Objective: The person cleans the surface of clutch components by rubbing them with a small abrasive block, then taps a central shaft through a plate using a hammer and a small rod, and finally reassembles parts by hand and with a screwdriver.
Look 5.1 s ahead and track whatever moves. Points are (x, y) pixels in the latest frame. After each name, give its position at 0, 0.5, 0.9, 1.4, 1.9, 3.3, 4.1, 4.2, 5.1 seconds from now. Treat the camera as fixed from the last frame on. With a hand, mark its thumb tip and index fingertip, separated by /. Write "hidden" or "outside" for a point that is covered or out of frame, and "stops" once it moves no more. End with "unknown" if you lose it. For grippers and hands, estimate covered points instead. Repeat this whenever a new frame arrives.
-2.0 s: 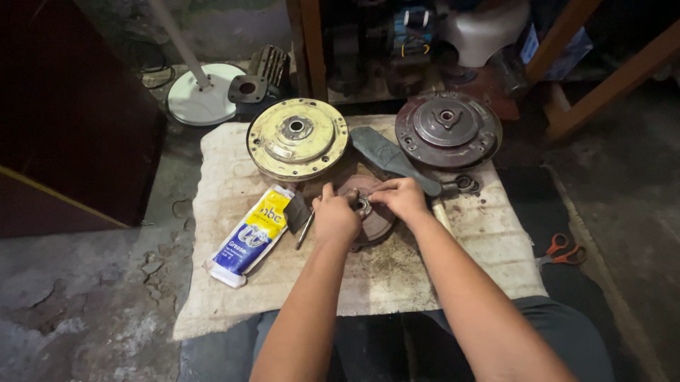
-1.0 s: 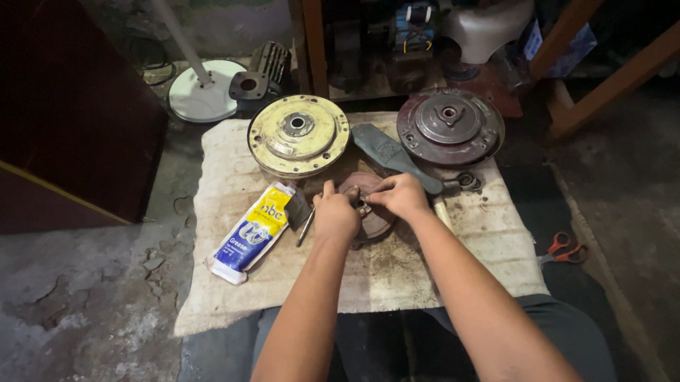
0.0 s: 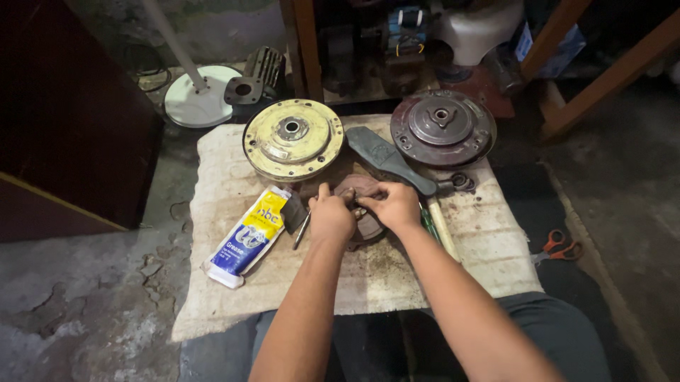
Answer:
left hand: (360, 215)/(353, 192) (359, 214)/(354, 191) (358, 214)/(354, 192) (356, 215)/(354, 194) (354, 212)/(354, 198) (348, 222)/(357, 200) (352, 218)/(357, 193) (353, 217)/(357, 193) (345, 216)/(357, 193)
right hand: (360, 201)/(369, 193) (363, 201)/(373, 195) (364, 203)/(372, 196) (362, 197)/(369, 195) (361, 201)/(369, 198) (362, 206)/(368, 206) (480, 199)/(486, 186) (477, 203)/(482, 192) (363, 208)/(364, 200)

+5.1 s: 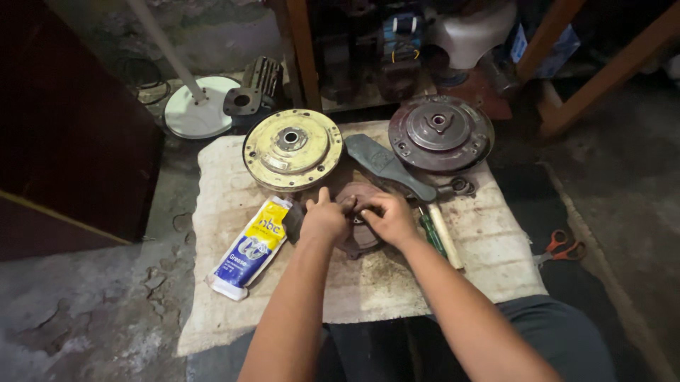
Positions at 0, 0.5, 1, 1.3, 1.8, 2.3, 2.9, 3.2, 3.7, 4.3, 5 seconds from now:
left hand: (346, 222)/(357, 198) (345, 211)/(352, 203) (342, 210)/(340, 211) (341, 213)/(348, 209) (349, 205)/(349, 204) (343, 214)/(353, 199) (343, 211)/(352, 198) (345, 212)/(348, 206) (340, 204)/(337, 202) (343, 205)/(349, 195) (340, 205)/(337, 206)
right hand: (363, 213)/(364, 205) (360, 217)/(358, 209) (359, 216)/(354, 208) (358, 215)/(347, 202) (358, 218)/(356, 206) (360, 221)/(360, 211) (356, 215)/(355, 206) stops

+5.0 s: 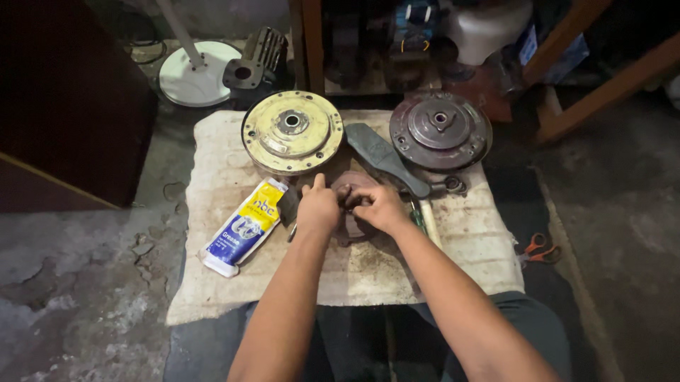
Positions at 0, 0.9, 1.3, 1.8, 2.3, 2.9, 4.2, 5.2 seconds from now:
left hand: (337, 200)/(334, 200) (338, 210)/(348, 195) (339, 206)/(345, 195) (338, 207)/(343, 196) (340, 208)/(343, 197) (339, 210)/(339, 200) (337, 212)/(350, 193) (334, 207)/(338, 195)

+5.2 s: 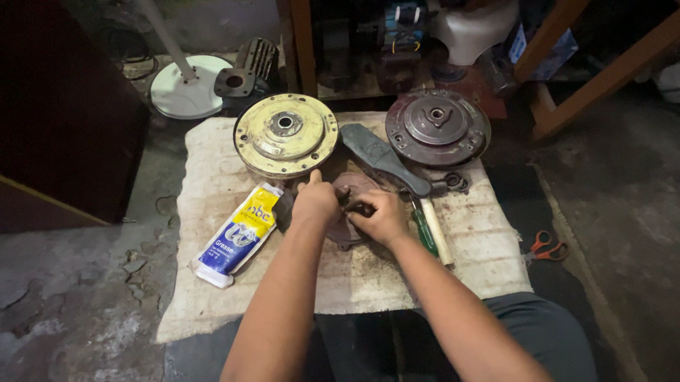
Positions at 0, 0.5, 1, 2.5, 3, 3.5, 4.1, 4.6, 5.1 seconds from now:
left hand: (334, 207)/(337, 196) (342, 205)/(344, 193) (343, 202)/(341, 196) (340, 206)/(345, 195) (341, 200)/(343, 194) (346, 195)/(340, 194) (347, 205)/(347, 196) (346, 201)/(345, 197) (340, 209)/(347, 191)
right hand: (348, 215)/(354, 202) (349, 217)/(354, 206) (347, 215)/(357, 206) (349, 217)/(360, 208) (349, 217)/(356, 207) (350, 217)/(354, 204) (443, 181)/(445, 170) (464, 198)/(476, 189) (374, 191)/(376, 179)

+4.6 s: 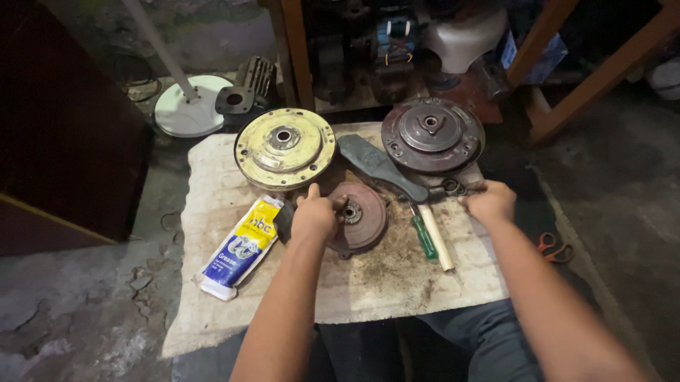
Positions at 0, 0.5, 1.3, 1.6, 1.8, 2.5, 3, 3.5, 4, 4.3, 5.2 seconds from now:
left hand: (343, 210)/(342, 205) (338, 217)/(344, 199) (345, 241)/(332, 202) (349, 240)/(332, 199) (351, 257)/(330, 205) (354, 261)/(330, 201) (363, 254)/(339, 204) (334, 248)/(323, 189) stops
right hand: (460, 201)/(472, 191) (370, 198)/(371, 186) (343, 202)/(338, 190) (339, 205)/(336, 198) (339, 206)/(336, 200) (341, 206)/(342, 199) (341, 208)/(344, 200) (340, 208)/(341, 199) (340, 205)/(342, 199) stops

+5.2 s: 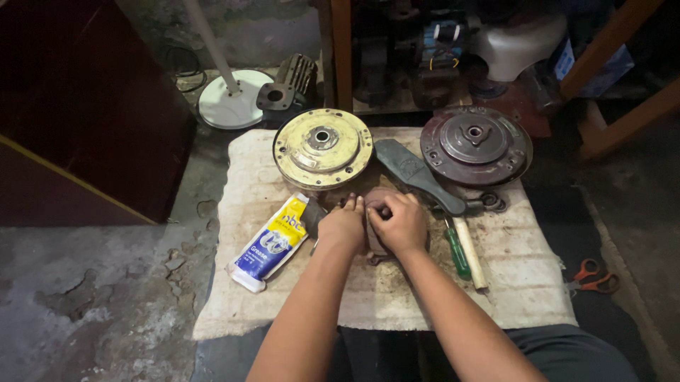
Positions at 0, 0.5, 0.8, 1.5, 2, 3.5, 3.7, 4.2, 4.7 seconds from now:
green-handled screwdriver: (456, 248) (456, 248) (456, 248) (456, 248) (456, 248) (456, 248) (465, 255) (438, 194) (404, 198)
left hand: (366, 254)/(359, 195) (367, 256)/(358, 195) (366, 258)/(358, 195) (367, 257)/(358, 196) (364, 253)/(358, 194) (363, 246)/(357, 195) (363, 252)/(358, 199) (357, 242)/(358, 198) (360, 249)/(359, 197)
right hand: (370, 209)/(380, 204) (373, 213)/(377, 207) (373, 213)/(376, 204) (371, 211)/(377, 204) (371, 213)/(374, 203) (461, 270)/(442, 264) (481, 278)/(453, 272) (431, 194)/(425, 172) (405, 194)/(402, 175)

